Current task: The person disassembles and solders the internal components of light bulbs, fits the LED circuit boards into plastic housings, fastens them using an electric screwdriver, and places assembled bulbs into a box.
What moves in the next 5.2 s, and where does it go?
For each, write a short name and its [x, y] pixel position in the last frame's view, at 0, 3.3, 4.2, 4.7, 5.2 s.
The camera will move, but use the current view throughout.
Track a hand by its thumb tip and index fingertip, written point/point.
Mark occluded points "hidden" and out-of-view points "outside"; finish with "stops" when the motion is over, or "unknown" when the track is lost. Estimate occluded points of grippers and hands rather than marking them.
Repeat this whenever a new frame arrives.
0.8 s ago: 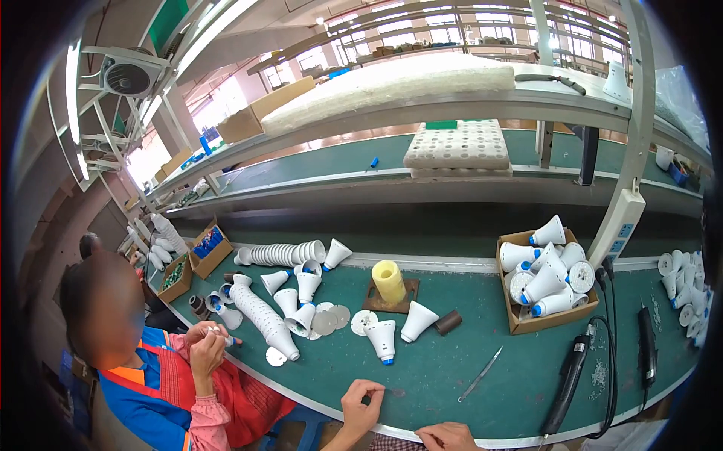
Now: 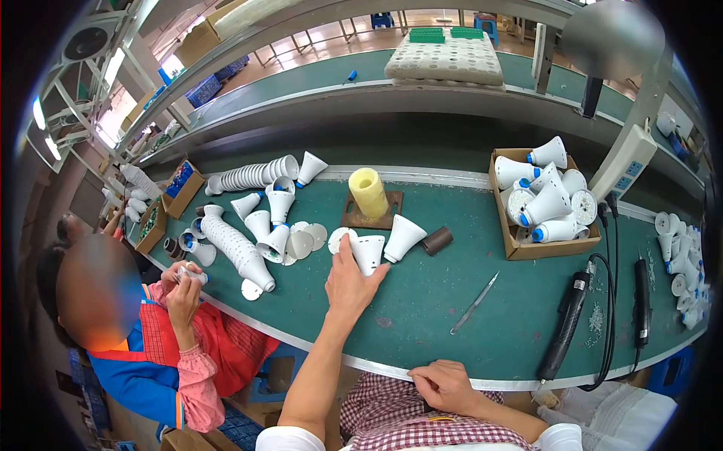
white LED bulb housing with blue base: [367, 253] hidden [514, 311] [508, 304] [498, 283]
left hand: [379, 267]/[343, 235] [492, 318]/[508, 303] [510, 304]/[521, 277] [509, 305]/[511, 269] [496, 274]/[504, 253]
right hand: [417, 377]/[416, 375] [520, 333]/[513, 314] [533, 301]/[530, 286] [532, 290]/[510, 274] [531, 268]/[500, 281]

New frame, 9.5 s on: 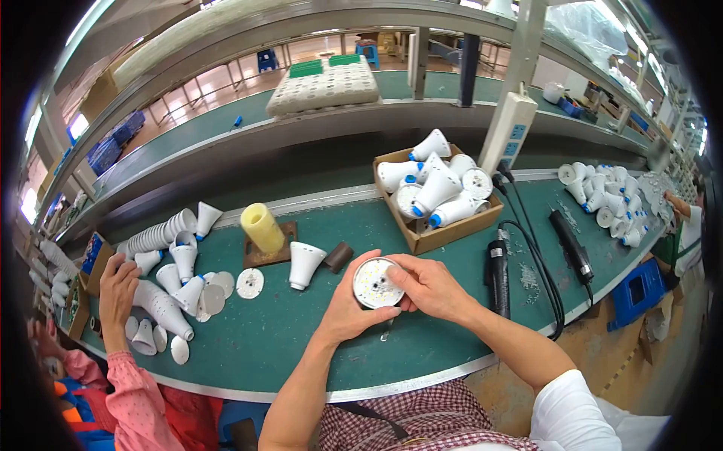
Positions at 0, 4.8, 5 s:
white LED bulb housing with blue base: [378, 284] hidden [343, 310]
black electric screwdriver: [498, 278] hidden [552, 306]

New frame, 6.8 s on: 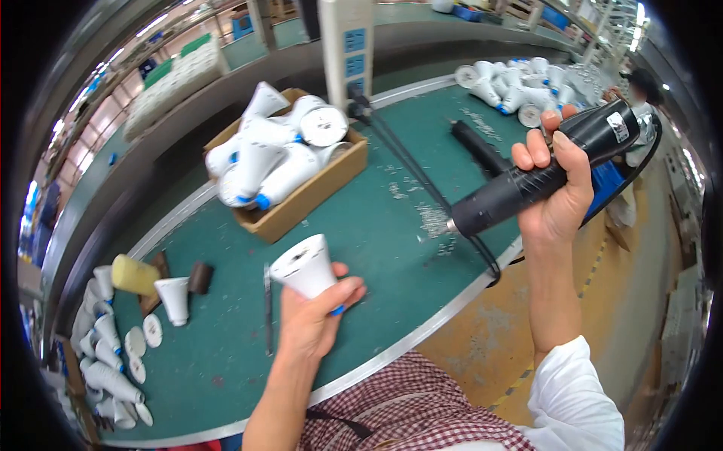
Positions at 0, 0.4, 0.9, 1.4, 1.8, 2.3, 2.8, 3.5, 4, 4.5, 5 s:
white LED bulb housing with blue base: [307, 271] [290, 280] [292, 278] [281, 277] [299, 282] [315, 291] [320, 292] [325, 288] [331, 290] [332, 296] [319, 281]
black electric screwdriver: [542, 171] [452, 189] [453, 188] [458, 226] [496, 196] [482, 190] [473, 178] [391, 123] [365, 132] [380, 144] [496, 110]
left hand: [350, 287]/[325, 254] [324, 289]/[308, 258] [330, 288]/[310, 256] [318, 283]/[293, 252] [334, 292]/[295, 257] [343, 304]/[311, 262] [348, 309]/[319, 264] [353, 320]/[341, 284] [356, 323]/[343, 282] [357, 327]/[341, 279] [350, 308]/[321, 266]
right hand: [559, 141]/[566, 106] [457, 157]/[465, 106] [449, 164]/[462, 107] [443, 220]/[485, 140] [524, 165]/[545, 101] [436, 185]/[488, 79] [393, 193]/[449, 76] [339, 128]/[341, 58] [452, 41]/[314, 47] [295, 164]/[302, 90] [455, 82]/[457, 32]

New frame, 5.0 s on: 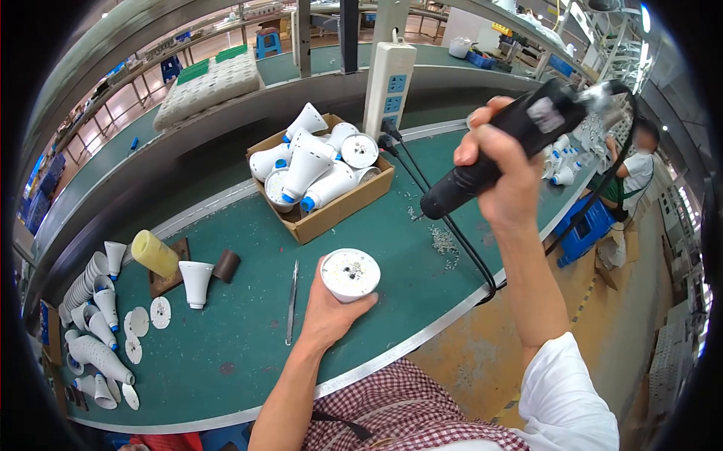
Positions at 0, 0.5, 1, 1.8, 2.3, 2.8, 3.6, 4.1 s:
white LED bulb housing with blue base: [349, 276] [339, 270] [339, 268] [315, 262] [315, 262] [315, 262] [315, 262] [320, 255]
black electric screwdriver: [503, 151] [451, 153] [468, 166] [542, 220] [569, 237] [571, 240] [532, 229] [503, 232]
pile of small silver screws: [443, 241] [443, 241] [443, 241] [443, 241] hidden hidden [382, 263] [380, 265]
left hand: [375, 299]/[352, 264] [371, 290]/[351, 268] [344, 283]/[319, 245] [429, 248]/[428, 232] [459, 255]/[465, 227] [414, 295]/[423, 261] [390, 310]/[387, 276] [326, 270]/[300, 220]
right hand: [482, 133]/[486, 102] [424, 148]/[438, 130] [444, 153]/[456, 134] [557, 203]/[561, 192] [574, 223]/[576, 218] [570, 226]/[577, 214] [525, 214]/[536, 194] [490, 220]/[502, 199]

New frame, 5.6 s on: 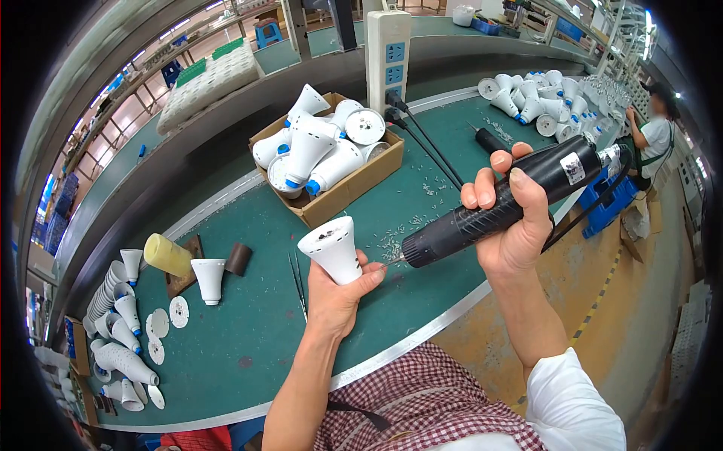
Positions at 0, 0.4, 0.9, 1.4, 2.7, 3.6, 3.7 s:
white LED bulb housing with blue base: [333, 250] [333, 251] [340, 253] [355, 254] [369, 276] [370, 275] [342, 253]
black electric screwdriver: [499, 203] [499, 202] [499, 203] [500, 209] [492, 163] [499, 136] [504, 140]
left hand: [381, 274]/[350, 244] [383, 275]/[352, 246] [383, 276]/[365, 255] [382, 276]/[364, 250] [389, 295]/[370, 250] [380, 297]/[367, 253] [368, 278]/[345, 243]
right hand: [517, 176]/[521, 143] [512, 176]/[516, 144] [507, 180]/[511, 145] [496, 197]/[504, 151] [485, 147]/[487, 84] [495, 103]/[479, 47] [503, 108]/[497, 67]

